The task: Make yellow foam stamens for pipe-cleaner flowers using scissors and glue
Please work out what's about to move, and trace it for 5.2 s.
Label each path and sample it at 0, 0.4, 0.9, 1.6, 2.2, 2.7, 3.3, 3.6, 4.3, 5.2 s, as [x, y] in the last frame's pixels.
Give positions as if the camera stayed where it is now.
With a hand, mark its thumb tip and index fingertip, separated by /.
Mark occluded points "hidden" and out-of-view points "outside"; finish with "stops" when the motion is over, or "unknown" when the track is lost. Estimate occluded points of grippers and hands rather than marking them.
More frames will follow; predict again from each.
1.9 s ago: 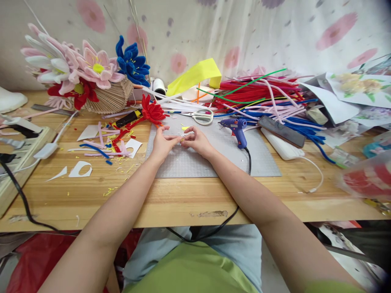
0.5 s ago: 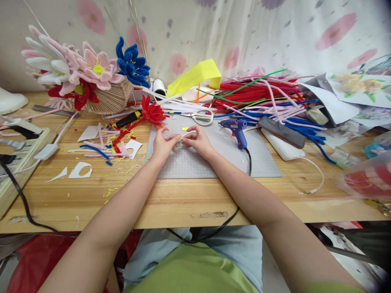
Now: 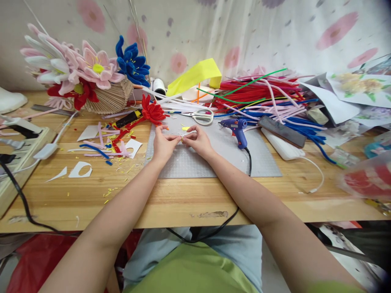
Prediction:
blue hot glue gun: [236, 125] [236, 125] [236, 125] [236, 125] [236, 125] [236, 126] [206, 138] [203, 140] stops
right hand: [181, 139]/[188, 133] [182, 141]/[187, 132] [181, 141]/[187, 132] [181, 142]/[187, 133] [190, 146]/[191, 142] [232, 139]/[242, 139] [201, 145]/[202, 145] [198, 147]/[198, 143] stops

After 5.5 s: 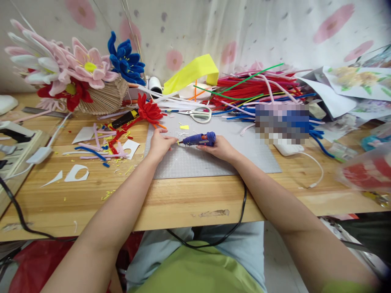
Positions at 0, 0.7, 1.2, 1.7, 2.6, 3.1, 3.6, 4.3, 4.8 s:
blue hot glue gun: [201, 140] [201, 139] [203, 141] [234, 123] stops
left hand: [179, 139]/[168, 131] [179, 139]/[168, 131] [179, 137]/[168, 130] [177, 135]/[165, 130] [177, 134]/[165, 129] [180, 134]/[167, 128] [178, 134]/[164, 129] [174, 132]/[161, 130] [178, 134]/[164, 130]
right hand: [196, 148]/[195, 143] [197, 146]/[195, 142] [199, 148]/[198, 144] [227, 130]/[231, 134] [176, 143]/[181, 130] [177, 139]/[183, 130] [177, 143]/[177, 130] [192, 120]/[194, 130] [178, 139]/[182, 131]

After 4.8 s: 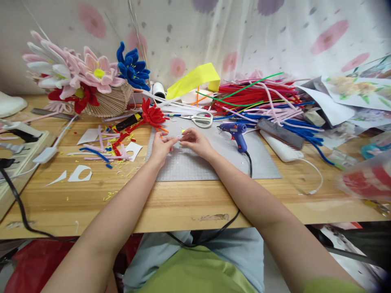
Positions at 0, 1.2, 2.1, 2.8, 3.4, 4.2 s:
small yellow foam stamen: [179, 140] [177, 139] [178, 144] [173, 132] [171, 132] [186, 138]
thin white wire: hidden hidden hidden hidden [183, 106] [190, 135]
left hand: [180, 138]/[167, 134] [178, 140]/[171, 133] [177, 141]/[173, 134] [171, 135]/[171, 132] [171, 135]/[167, 132] [189, 141]/[183, 139]
right hand: [180, 143]/[184, 135] [183, 145]/[188, 139] [191, 146]/[192, 143] [190, 127]/[193, 125] [186, 113]/[187, 107] [186, 135]/[190, 132]

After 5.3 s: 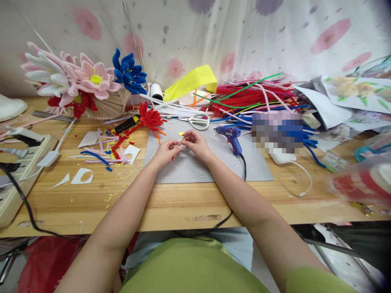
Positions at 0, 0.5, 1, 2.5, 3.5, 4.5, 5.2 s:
left hand: [185, 145]/[181, 146] [183, 141]/[182, 147] [184, 143]/[181, 147] [178, 142]/[180, 146] [177, 141]/[176, 141] [165, 137]/[164, 139] [175, 140]/[175, 142]
right hand: [181, 142]/[184, 136] [180, 143]/[183, 136] [180, 143]/[182, 136] [179, 141]/[183, 137] [179, 137]/[185, 137] [182, 150]/[180, 145] [178, 144]/[182, 137]

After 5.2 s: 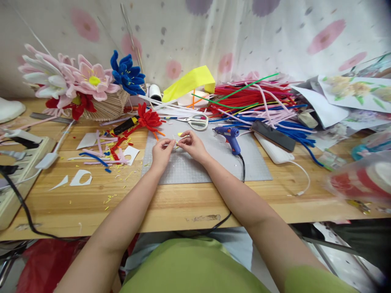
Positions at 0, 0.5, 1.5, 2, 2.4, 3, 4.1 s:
blue hot glue gun: [229, 133] [229, 133] [229, 133] [229, 133] [229, 133] [223, 127] [195, 143]
small yellow foam stamen: [176, 142] [175, 142] [176, 144] [173, 142] [168, 139] [173, 143] [172, 144]
thin white wire: [182, 138] [182, 139] [182, 139] [190, 126] [266, 113] hidden hidden
right hand: [176, 144]/[181, 138] [176, 146]/[181, 139] [177, 144]/[182, 139] [192, 130]/[194, 128] [265, 117]/[265, 115] [215, 136]/[216, 138] [190, 150]/[190, 146]

